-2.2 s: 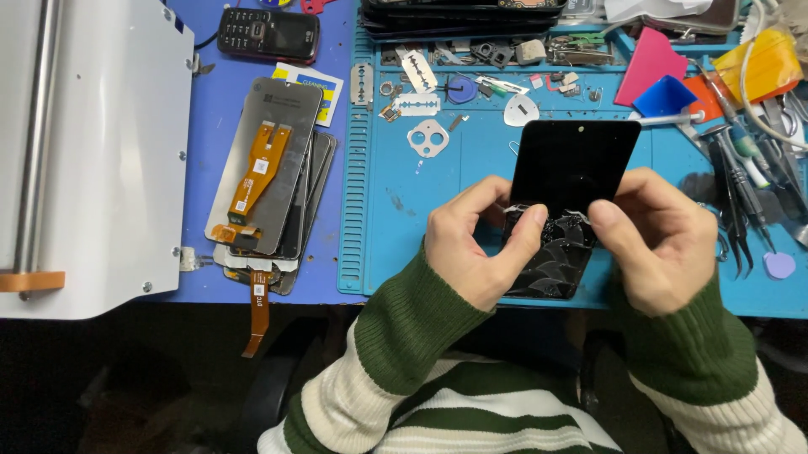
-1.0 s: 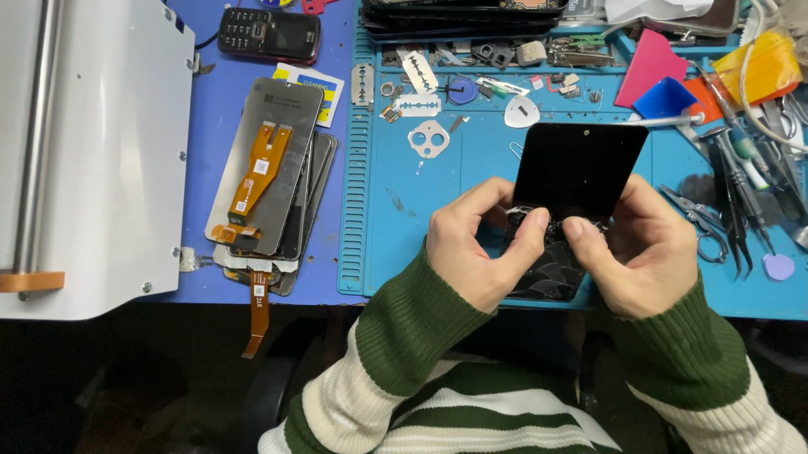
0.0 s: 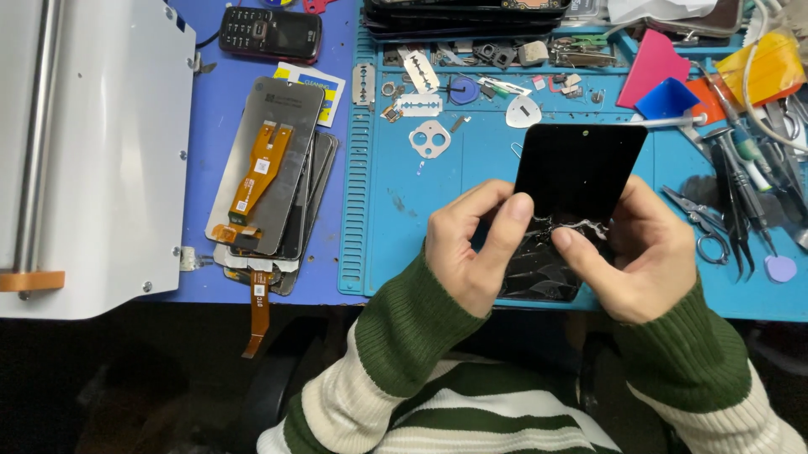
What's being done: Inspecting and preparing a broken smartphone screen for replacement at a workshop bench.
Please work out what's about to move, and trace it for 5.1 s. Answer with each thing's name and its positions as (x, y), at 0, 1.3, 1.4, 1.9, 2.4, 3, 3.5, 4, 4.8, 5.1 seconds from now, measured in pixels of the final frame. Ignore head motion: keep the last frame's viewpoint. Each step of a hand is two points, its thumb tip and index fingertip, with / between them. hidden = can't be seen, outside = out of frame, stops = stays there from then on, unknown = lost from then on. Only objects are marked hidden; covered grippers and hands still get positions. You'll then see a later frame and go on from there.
left hand: (523, 200)/(513, 235) (544, 211)/(527, 222) (538, 202)/(527, 223) (538, 207)/(530, 222) (542, 223)/(532, 215) (532, 205)/(535, 215) (522, 214)/(535, 211) (515, 220)/(537, 196) (536, 213)/(538, 215) (544, 228)/(544, 202)
right hand: (559, 230)/(572, 191) (574, 221)/(581, 201) stops

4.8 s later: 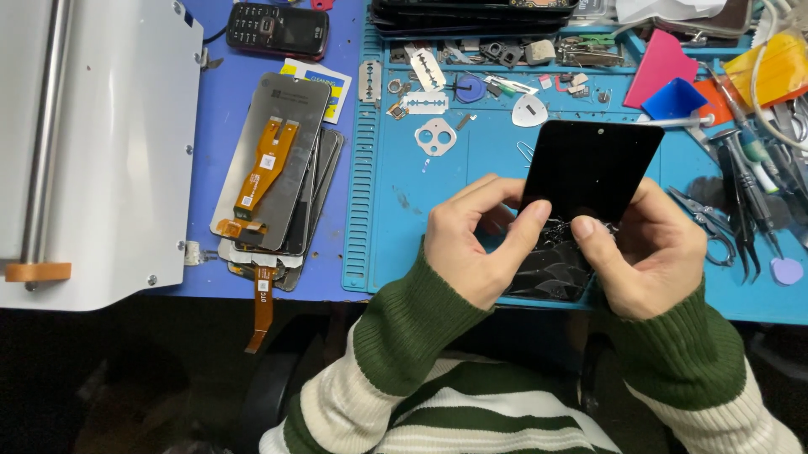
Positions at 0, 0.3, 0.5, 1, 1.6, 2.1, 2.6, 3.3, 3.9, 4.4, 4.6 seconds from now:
left hand: (542, 208)/(544, 210) (550, 222)/(551, 197) (546, 209)/(545, 215) (550, 211)/(532, 227) (555, 218)/(527, 228) (553, 222)/(526, 229) (546, 214)/(513, 240) (560, 217)/(534, 234) (554, 215)/(523, 236) stops
right hand: (582, 218)/(589, 198) (583, 218)/(589, 197) (581, 219)/(587, 199) (580, 219)/(587, 198) (579, 220)/(585, 200) (578, 220)/(584, 204) (568, 215)/(578, 182) (576, 221)/(587, 209) (588, 221)/(599, 202) (586, 219)/(598, 212) (601, 226)/(603, 207)

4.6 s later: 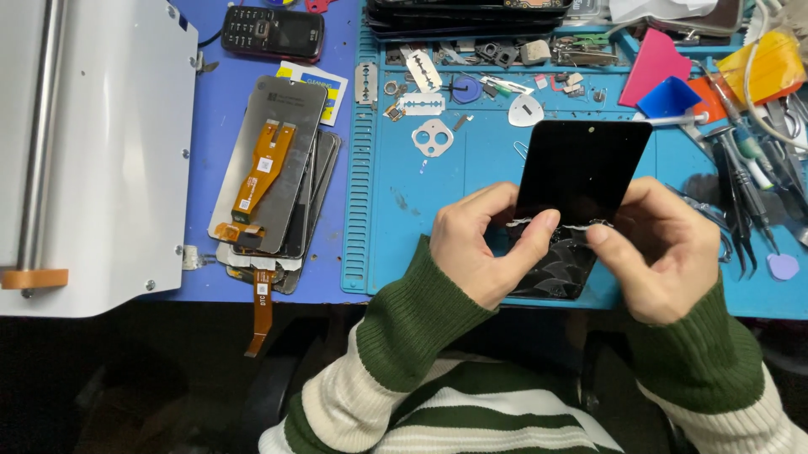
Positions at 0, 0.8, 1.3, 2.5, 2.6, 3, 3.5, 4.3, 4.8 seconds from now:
cracked black smartphone screen: (572, 207) (572, 205) (573, 207) (577, 233) (572, 233) (570, 221) (578, 220) stops
left hand: (553, 215)/(520, 236) (553, 213)/(515, 235) (559, 211)/(534, 229) (566, 230)/(538, 248) (564, 231)/(526, 254) (558, 232)/(524, 252) (564, 232)/(529, 250) (562, 235)/(521, 253) (560, 235)/(523, 253)
right hand: (597, 225)/(599, 206) (601, 221)/(605, 214) (599, 220)/(602, 215) (616, 227)/(611, 239) (615, 235)/(612, 237) (613, 221)/(612, 233) (602, 229)/(611, 228) (605, 241)/(610, 223) (587, 236)/(598, 222)

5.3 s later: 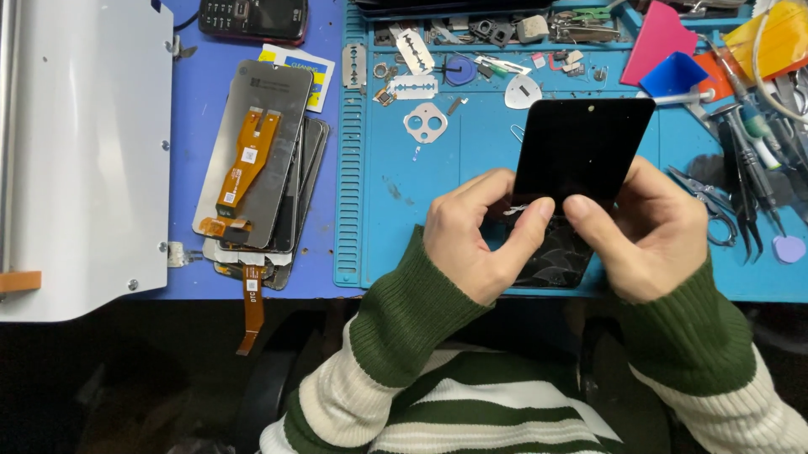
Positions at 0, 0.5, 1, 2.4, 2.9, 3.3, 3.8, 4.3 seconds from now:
right hand: (571, 204)/(579, 180) (577, 206)/(588, 199) (574, 213)/(590, 208) (596, 206)/(599, 210) (601, 204)/(604, 213) (608, 198)/(607, 208) (590, 208)/(594, 209) (579, 214)/(581, 203)

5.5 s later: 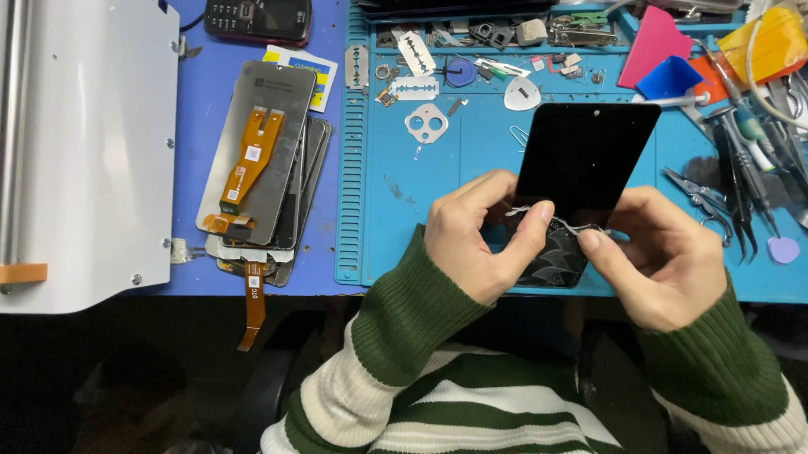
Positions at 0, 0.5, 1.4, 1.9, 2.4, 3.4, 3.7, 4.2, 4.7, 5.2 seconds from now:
left hand: (548, 208)/(511, 230) (546, 206)/(509, 230) (545, 206)/(507, 229) (543, 208)/(503, 230) (543, 213)/(516, 226) (546, 220)/(510, 224) (559, 239)/(515, 228) (557, 233)/(541, 203) (536, 206)/(522, 219) (529, 217)/(523, 218)
right hand: (589, 235)/(595, 214) (591, 234)/(592, 212) (592, 229)/(592, 216) (575, 227)/(587, 213) (559, 230)/(584, 193) (558, 234)/(572, 194) (566, 217)/(585, 196) (580, 235)/(583, 192) (573, 233)/(576, 196) (540, 222)/(574, 173)

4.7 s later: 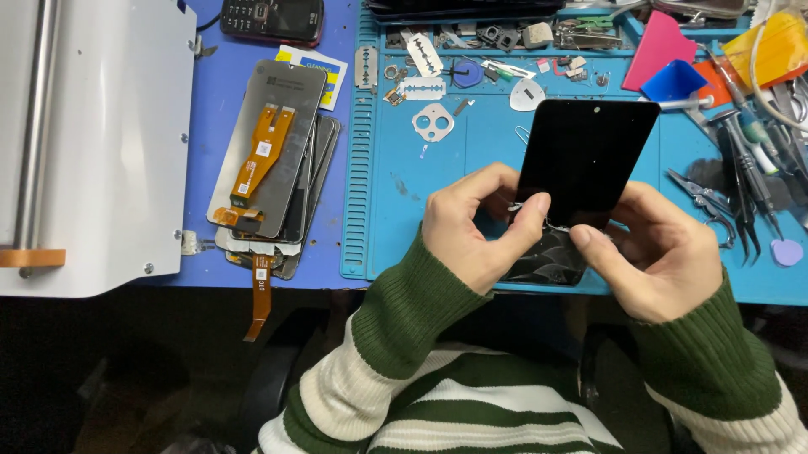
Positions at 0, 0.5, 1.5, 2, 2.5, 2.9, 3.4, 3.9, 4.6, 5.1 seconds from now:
left hand: (543, 201)/(529, 214) (536, 210)/(530, 212) (547, 202)/(530, 223) (532, 204)/(544, 197) (525, 216)/(537, 204) (525, 212)/(540, 192) (521, 206)/(538, 195) (520, 232)/(537, 202) (519, 235)/(535, 186) (520, 229)/(538, 184)
right hand: (579, 231)/(582, 194) (546, 218)/(581, 171) (552, 219)/(575, 172) (539, 213)/(584, 166) (542, 203)/(577, 155) (548, 223)/(578, 152) (536, 217)/(581, 156) (532, 205)/(585, 145) (536, 215)/(580, 152) (546, 211)/(578, 152)

